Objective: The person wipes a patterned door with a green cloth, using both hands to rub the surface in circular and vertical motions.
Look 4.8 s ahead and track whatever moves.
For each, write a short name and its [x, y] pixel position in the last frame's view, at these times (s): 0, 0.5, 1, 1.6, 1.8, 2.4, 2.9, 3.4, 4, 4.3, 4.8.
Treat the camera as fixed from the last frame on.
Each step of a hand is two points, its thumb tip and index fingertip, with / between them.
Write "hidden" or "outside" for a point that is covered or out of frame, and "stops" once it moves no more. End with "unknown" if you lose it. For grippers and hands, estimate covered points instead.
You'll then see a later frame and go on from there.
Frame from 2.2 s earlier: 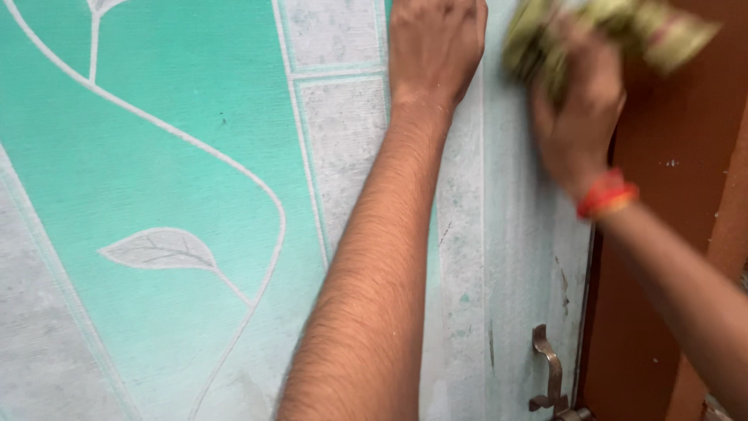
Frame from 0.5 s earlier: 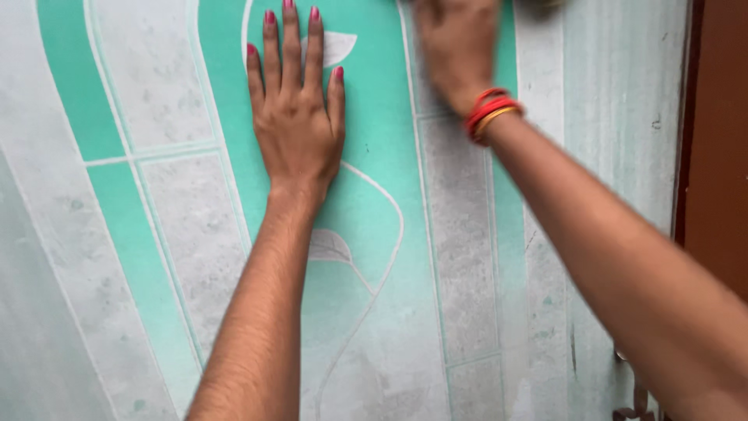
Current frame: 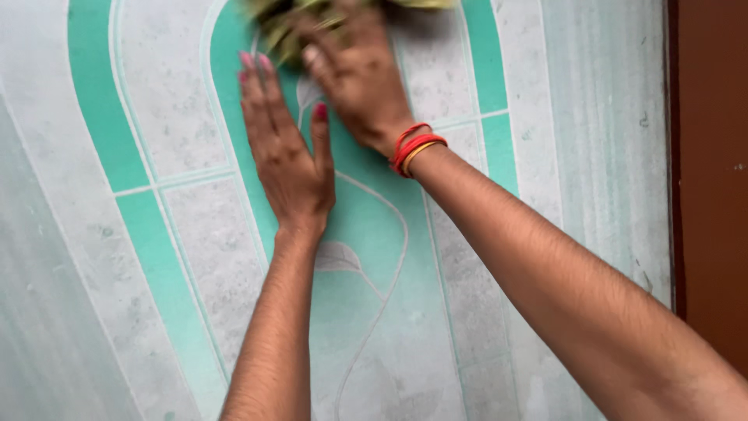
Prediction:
green cloth: [306, 21] [174, 115] [194, 130] [78, 199] [216, 227] [213, 189] [160, 176] [61, 180] [89, 202] [184, 194] [13, 189]
left hand: [325, 108]/[270, 64] [177, 124]/[136, 127] [221, 146]/[193, 117] [145, 212]/[102, 203] [258, 232]/[177, 232] [230, 218]/[205, 198] [196, 206]/[161, 183] [122, 195]/[69, 184] [133, 220]/[84, 209] [185, 229]/[167, 210] [83, 209]/[53, 198]
right hand: [309, 54]/[300, 18] [205, 163]/[179, 108] [207, 106]/[181, 62] [208, 172]/[176, 115] [209, 172]/[178, 116] [218, 175]/[181, 127] [221, 171]/[183, 130] [225, 170]/[186, 130] [224, 172]/[191, 137] [220, 175]/[191, 140] [227, 177]/[200, 149]

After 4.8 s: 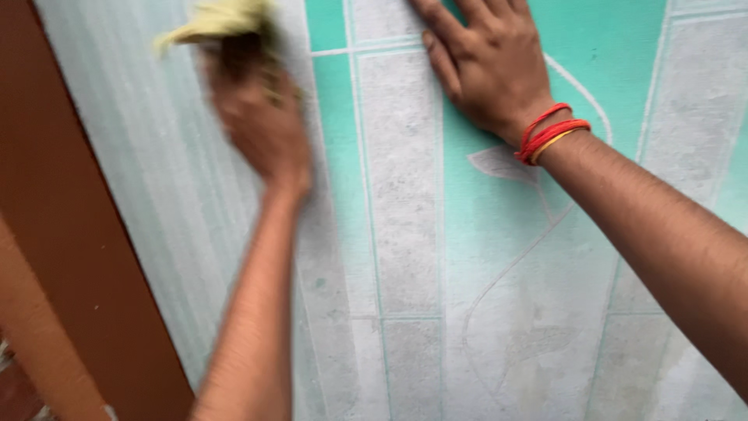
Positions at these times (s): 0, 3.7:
green cloth: [231, 33] [182, 161]
left hand: [284, 65]/[256, 50] [218, 304]/[197, 279]
right hand: [441, 41]/[422, 0] [237, 187]/[198, 172]

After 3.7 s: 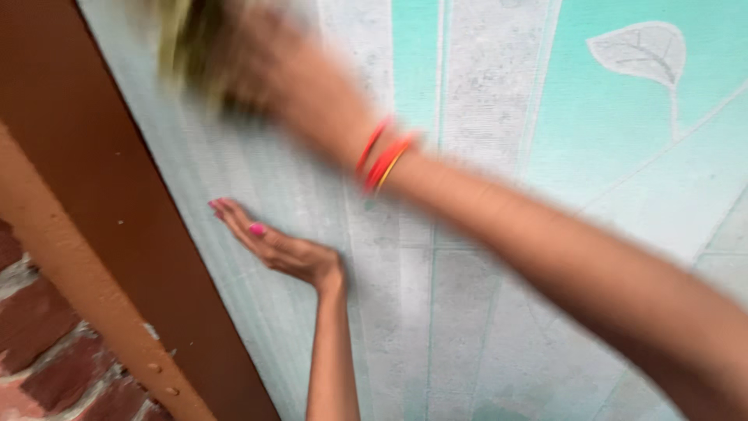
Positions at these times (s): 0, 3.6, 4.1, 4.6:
green cloth: [199, 49] outside outside outside
left hand: [255, 227]/[226, 200] outside outside outside
right hand: [268, 89]/[220, 65] outside outside outside

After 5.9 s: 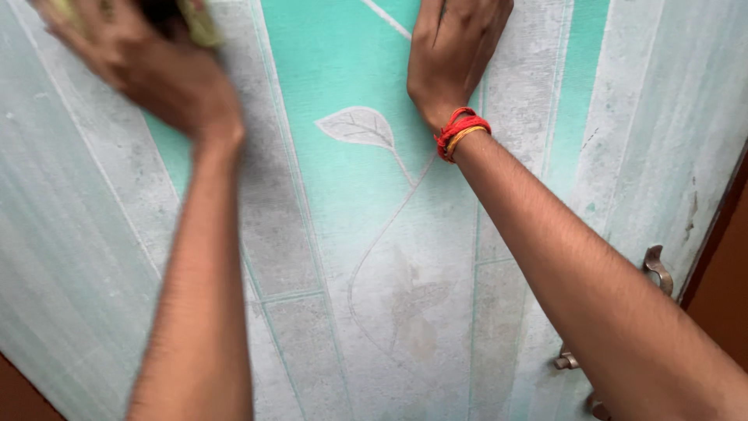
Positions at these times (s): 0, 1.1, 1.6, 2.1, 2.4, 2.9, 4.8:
green cloth: [164, 16] [371, 108] [291, 83] outside [285, 44] outside hidden
left hand: outside [338, 101]/[340, 46] [279, 89]/[266, 8] outside [277, 40]/outside outside outside

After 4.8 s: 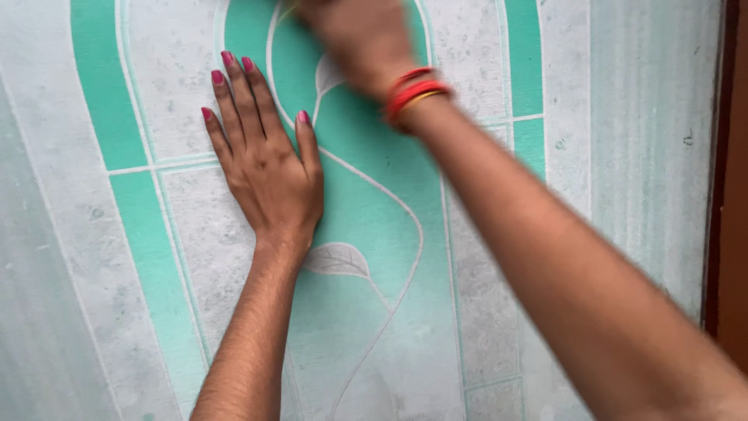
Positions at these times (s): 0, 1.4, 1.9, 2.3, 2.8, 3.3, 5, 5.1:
green cloth: hidden [542, 153] [566, 155] [585, 156] [608, 158] [610, 34] [248, 143] [342, 134]
left hand: [298, 115]/[247, 65] [449, 182]/[413, 132] [547, 185]/[526, 131] [543, 186]/[527, 131] [555, 174]/[542, 116] [640, 54]/[622, 12] [282, 131]/[267, 146] [390, 151]/[368, 123]

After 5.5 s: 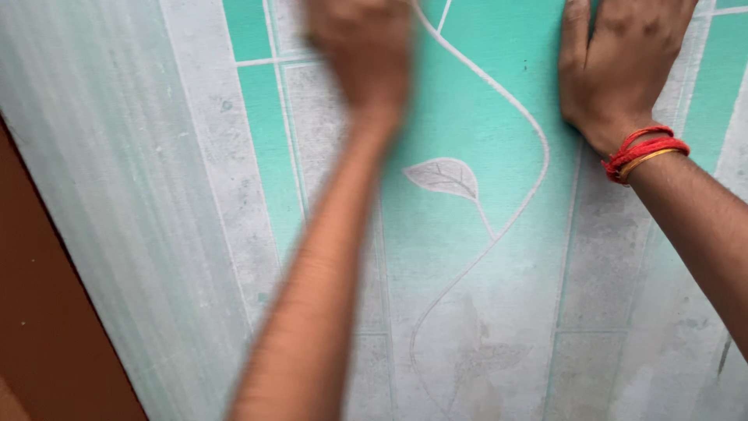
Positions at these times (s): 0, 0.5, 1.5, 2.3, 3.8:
green cloth: [274, 57] [59, 91] [194, 4] [317, 31] [163, 135]
left hand: [402, 1]/outside [89, 81]/[52, 50] outside [212, 118]/[178, 72] [129, 231]/[115, 182]
right hand: [588, 17]/[597, 6] [586, 16]/[596, 3] [482, 83]/[478, 3] [316, 47]/[342, 31] [177, 163]/[125, 138]

